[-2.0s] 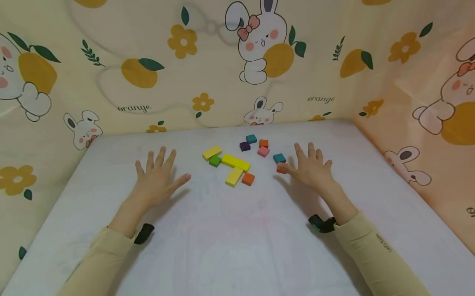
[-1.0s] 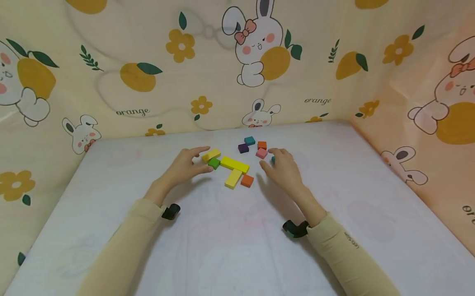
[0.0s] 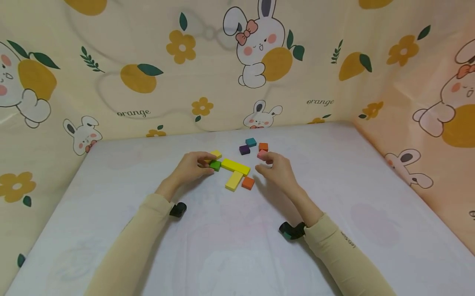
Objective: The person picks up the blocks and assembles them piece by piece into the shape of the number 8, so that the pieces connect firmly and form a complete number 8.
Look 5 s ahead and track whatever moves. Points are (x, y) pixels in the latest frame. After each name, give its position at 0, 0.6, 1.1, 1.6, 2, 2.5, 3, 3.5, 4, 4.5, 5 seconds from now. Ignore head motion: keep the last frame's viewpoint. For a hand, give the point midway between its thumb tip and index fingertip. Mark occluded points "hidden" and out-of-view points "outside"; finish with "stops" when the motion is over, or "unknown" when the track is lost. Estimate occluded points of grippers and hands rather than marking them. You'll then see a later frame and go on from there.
green square block: (215, 165) (214, 168) (209, 180) (212, 188) stops
left hand: (220, 165) (219, 167) (214, 181) (217, 188) stops
right hand: (262, 163) (260, 165) (259, 167) (257, 166) (249, 159) (247, 165) (249, 168) (249, 169) (250, 169) (251, 170) (254, 167)

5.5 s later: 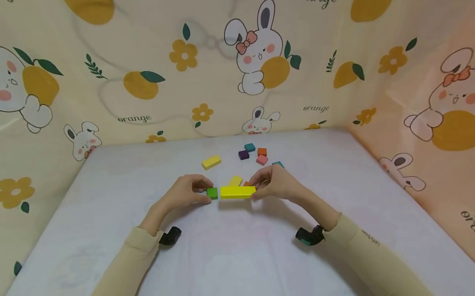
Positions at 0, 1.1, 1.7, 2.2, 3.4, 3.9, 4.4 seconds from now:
long bright yellow block: (238, 192) (234, 200) stops
left hand: (217, 193) (217, 193) (217, 193) (217, 193) (225, 169) (245, 153) (247, 153)
right hand: (255, 191) (249, 200) stops

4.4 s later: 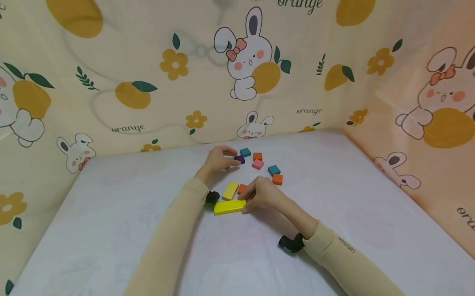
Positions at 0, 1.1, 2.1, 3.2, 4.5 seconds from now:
purple square block: (240, 160) (241, 158) (209, 179) (201, 216) (208, 222)
left hand: (242, 158) (243, 158) (210, 181) (202, 217) (211, 221)

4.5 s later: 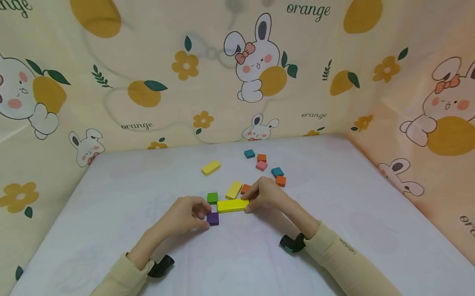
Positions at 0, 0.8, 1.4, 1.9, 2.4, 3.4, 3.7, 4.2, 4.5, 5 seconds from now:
right hand: (248, 204) (248, 204) (248, 204) (247, 205) (254, 185) (257, 180) (256, 181) (253, 185) stops

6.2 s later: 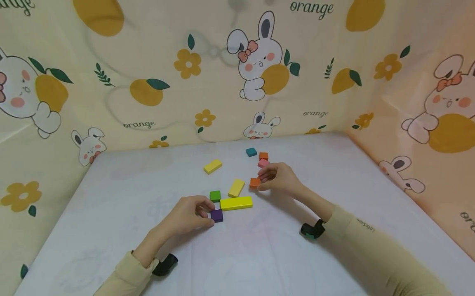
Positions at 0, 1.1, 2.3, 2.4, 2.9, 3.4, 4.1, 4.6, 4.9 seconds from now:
right hand: (262, 182) (260, 189) (260, 191) (260, 191) (260, 191) (281, 166) (289, 177) stops

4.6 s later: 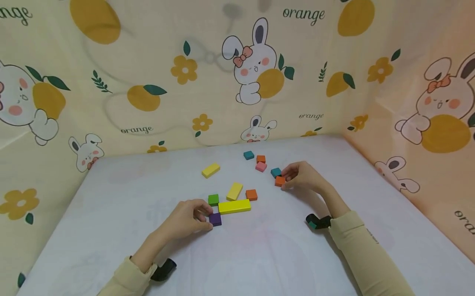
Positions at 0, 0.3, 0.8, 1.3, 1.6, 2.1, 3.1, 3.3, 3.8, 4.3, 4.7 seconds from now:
orange square block: (280, 182) (280, 182) (279, 181) (279, 182) (280, 181) (280, 181) (269, 195) (266, 205) (257, 216) stops
right hand: (286, 181) (285, 181) (285, 181) (285, 182) (285, 182) (285, 182) (276, 194) (272, 205) (263, 214) stops

